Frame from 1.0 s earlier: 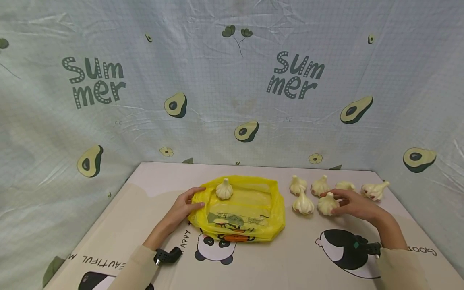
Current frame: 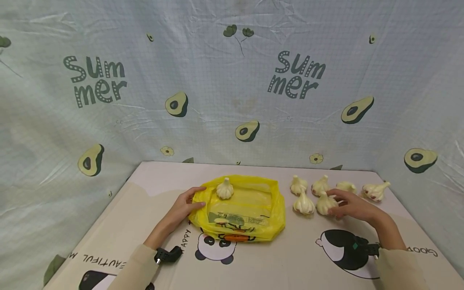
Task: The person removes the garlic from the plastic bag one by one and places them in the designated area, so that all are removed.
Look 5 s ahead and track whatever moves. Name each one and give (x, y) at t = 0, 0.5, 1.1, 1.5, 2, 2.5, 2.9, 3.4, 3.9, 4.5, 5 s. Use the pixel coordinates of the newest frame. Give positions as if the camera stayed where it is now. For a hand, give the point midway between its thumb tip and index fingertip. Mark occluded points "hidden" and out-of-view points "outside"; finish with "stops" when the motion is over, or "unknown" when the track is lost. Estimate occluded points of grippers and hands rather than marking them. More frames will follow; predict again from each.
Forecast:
right hand: (322, 203) (322, 203) (324, 202) (324, 203) (325, 202) (324, 202) (325, 201) (326, 201) (328, 191) (323, 182) (305, 181)

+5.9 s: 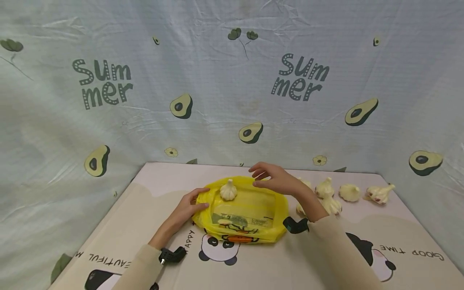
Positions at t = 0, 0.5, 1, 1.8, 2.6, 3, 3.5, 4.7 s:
white garlic bulb: (228, 192) (228, 192) (228, 192) (226, 193) (222, 199) (222, 200) (225, 198) (241, 187)
right hand: (247, 179) (232, 186) (228, 187) (225, 192) (219, 197) (216, 199) (218, 197) (232, 187)

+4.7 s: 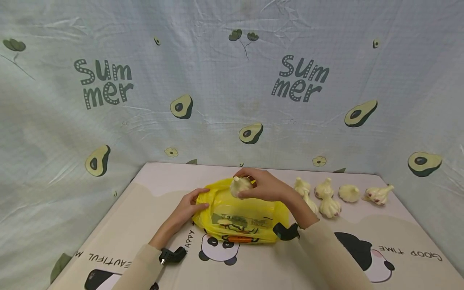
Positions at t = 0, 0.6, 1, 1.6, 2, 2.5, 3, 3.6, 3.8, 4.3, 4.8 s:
white garlic bulb: (241, 187) (257, 190) (272, 193) (295, 192) (304, 191) (314, 188) (328, 185) (339, 185) (341, 186) (349, 188) (354, 191)
right hand: (233, 188) (250, 190) (266, 192) (289, 191) (298, 189) (309, 185) (323, 183) (335, 183) (337, 184) (345, 185) (352, 188)

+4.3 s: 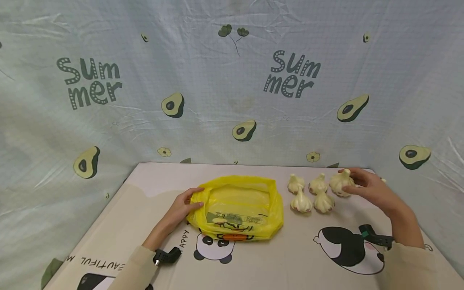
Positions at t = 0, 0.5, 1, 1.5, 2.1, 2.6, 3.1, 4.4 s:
white garlic bulb: (341, 184) (347, 186) (350, 190) (353, 196) (352, 201) (350, 202) stops
right hand: (337, 180) (345, 183) (348, 188) (350, 194) (352, 198) (352, 197) (347, 202) (347, 201)

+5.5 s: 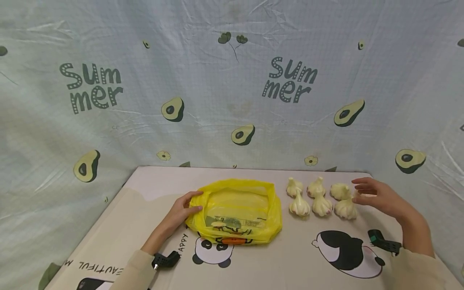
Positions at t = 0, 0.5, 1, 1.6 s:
right hand: (348, 191) (345, 181) (338, 181) (337, 180)

